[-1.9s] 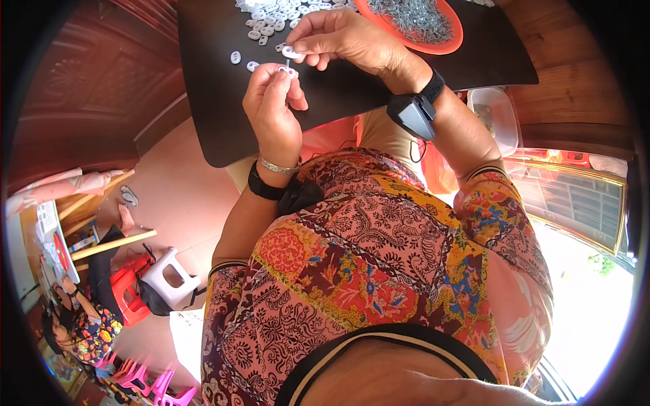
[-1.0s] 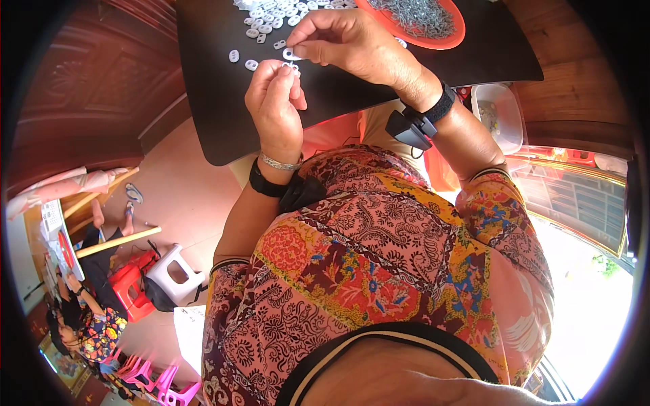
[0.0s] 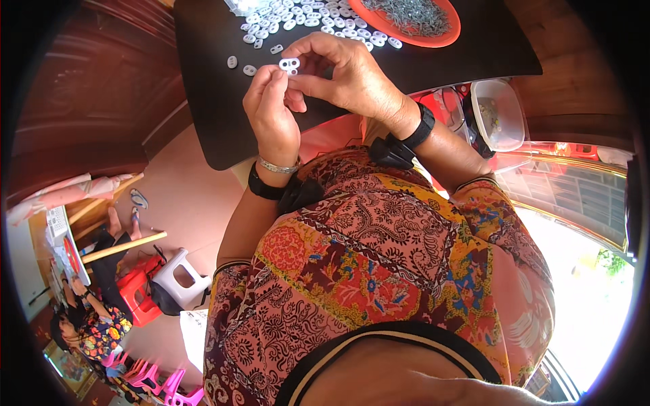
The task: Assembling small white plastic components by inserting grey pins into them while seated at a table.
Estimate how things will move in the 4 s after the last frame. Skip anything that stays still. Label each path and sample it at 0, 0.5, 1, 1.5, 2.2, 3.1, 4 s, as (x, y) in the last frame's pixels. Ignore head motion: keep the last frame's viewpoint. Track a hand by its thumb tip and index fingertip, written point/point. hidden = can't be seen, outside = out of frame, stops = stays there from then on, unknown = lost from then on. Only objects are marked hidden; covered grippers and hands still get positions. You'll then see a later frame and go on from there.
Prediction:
white oval plastic shell: (289, 64) (296, 69) (303, 71) (300, 90) (298, 96) (298, 73) hidden
white two-ring plastic insert: (290, 72) (296, 77) (302, 80) (301, 99) hidden hidden hidden
left hand: (277, 70)/(293, 75) (282, 73)/(293, 80) (300, 84)/(295, 68) (296, 106)/(287, 86) (294, 106)/(290, 92) (280, 97)/(283, 90) (301, 94)/(300, 94)
right hand: (295, 82)/(289, 58) (300, 87)/(293, 65) (311, 86)/(296, 66) (311, 105)/(292, 87) (309, 108)/(291, 95) (304, 72)/(298, 68) (311, 21)/(305, 15)

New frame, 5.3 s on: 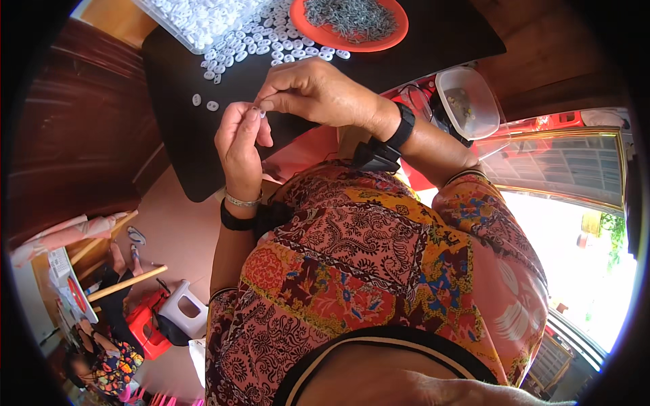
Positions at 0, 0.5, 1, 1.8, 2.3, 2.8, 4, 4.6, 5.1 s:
white two-ring plastic insert: (261, 112) (257, 111) (259, 113) (254, 95) (259, 100) (258, 104) (245, 106) (258, 110) (266, 118)
small grey metal pin: hidden hidden hidden hidden (264, 92) (263, 95) (251, 96) (264, 101) (273, 109)
left hand: (250, 110)/(261, 114) (251, 111)/(259, 116) (255, 113)/(263, 116) (248, 97)/(259, 99) (257, 98)/(265, 105) (256, 101)/(263, 111) (242, 104)/(253, 107) (256, 109)/(270, 120) (266, 115)/(275, 127)
right hand: (268, 105)/(266, 100) (344, 24)/(351, 22) (354, 13)/(365, 14) (292, 42)/(292, 56) (265, 82)/(267, 90) (264, 85)/(267, 91) (261, 101)/(252, 92) (271, 108)/(261, 99) (275, 107)/(276, 100)

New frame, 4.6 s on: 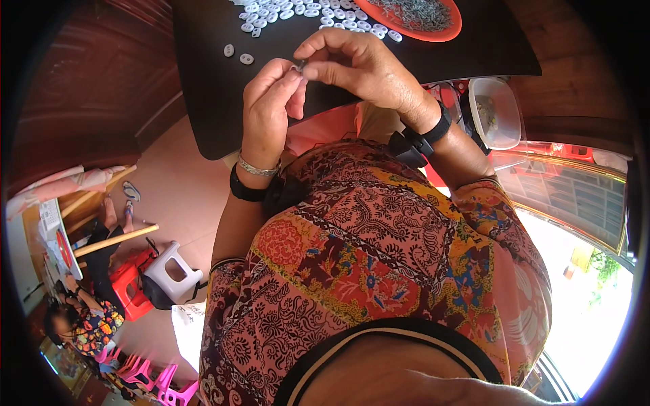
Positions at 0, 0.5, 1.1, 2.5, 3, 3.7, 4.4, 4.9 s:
white two-ring plastic insert: (298, 69) (306, 77) hidden (247, 81) (251, 76) (269, 74) (265, 83) (264, 78)
small grey metal pin: (302, 63) (310, 73) hidden (247, 74) (250, 68) (272, 66) (267, 76) (267, 70)
white oval plastic shell: (246, 59) (246, 59) (246, 59) (271, 52) (284, 47) (281, 57) (272, 67) (277, 63)
left hand: (292, 70)/(304, 84) (302, 77)/(307, 92) (300, 72)/(304, 82) (242, 82)/(257, 88) (246, 77)/(261, 83) (264, 74)/(277, 82) (260, 83)/(271, 92) (258, 79)/(271, 89)
right hand: (308, 71)/(299, 60) (313, 71)/(315, 64) (311, 58)/(313, 63) (270, 53)/(272, 43) (288, 44)/(281, 40) (288, 50)/(279, 49) (278, 62)/(272, 60) (285, 57)/(277, 54)

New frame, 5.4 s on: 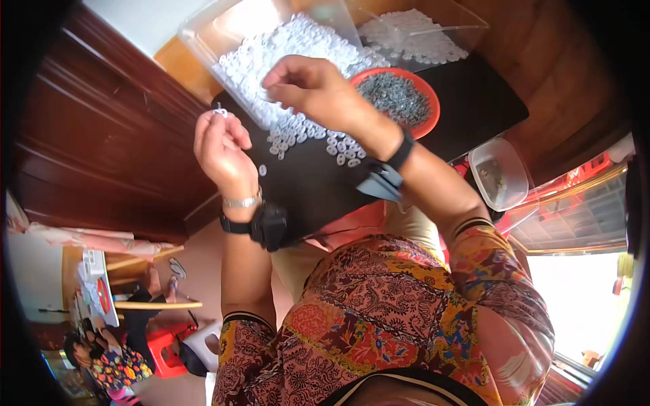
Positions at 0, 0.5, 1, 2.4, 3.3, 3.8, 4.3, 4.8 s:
white two-ring plastic insert: (220, 113) (228, 110) (221, 117) (268, 96) stops
left hand: (216, 116)/(228, 120) (228, 111)/(236, 112) (222, 118)/(225, 118) (267, 96)/(275, 100) stops
right hand: (273, 94)/(272, 90) (264, 103)/(257, 95) (262, 104)/(254, 98) (276, 84)/(272, 82) (278, 82)/(275, 79) (277, 84)/(274, 81) (277, 83)/(274, 80) (272, 94)/(268, 86)

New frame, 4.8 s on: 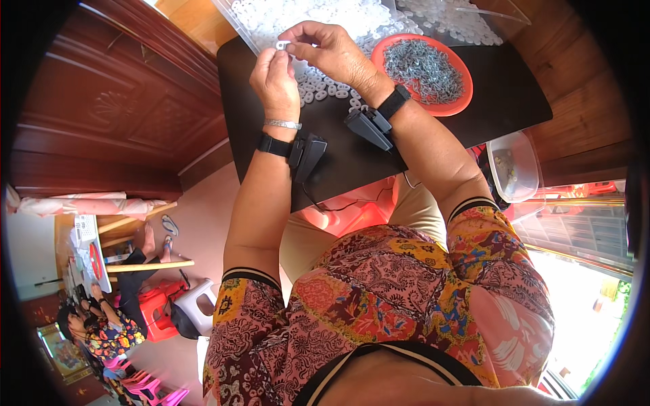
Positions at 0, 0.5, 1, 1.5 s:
right hand: (286, 50)/(282, 40) (288, 60)/(281, 44) (290, 56)/(279, 45) (285, 63)/(276, 49)

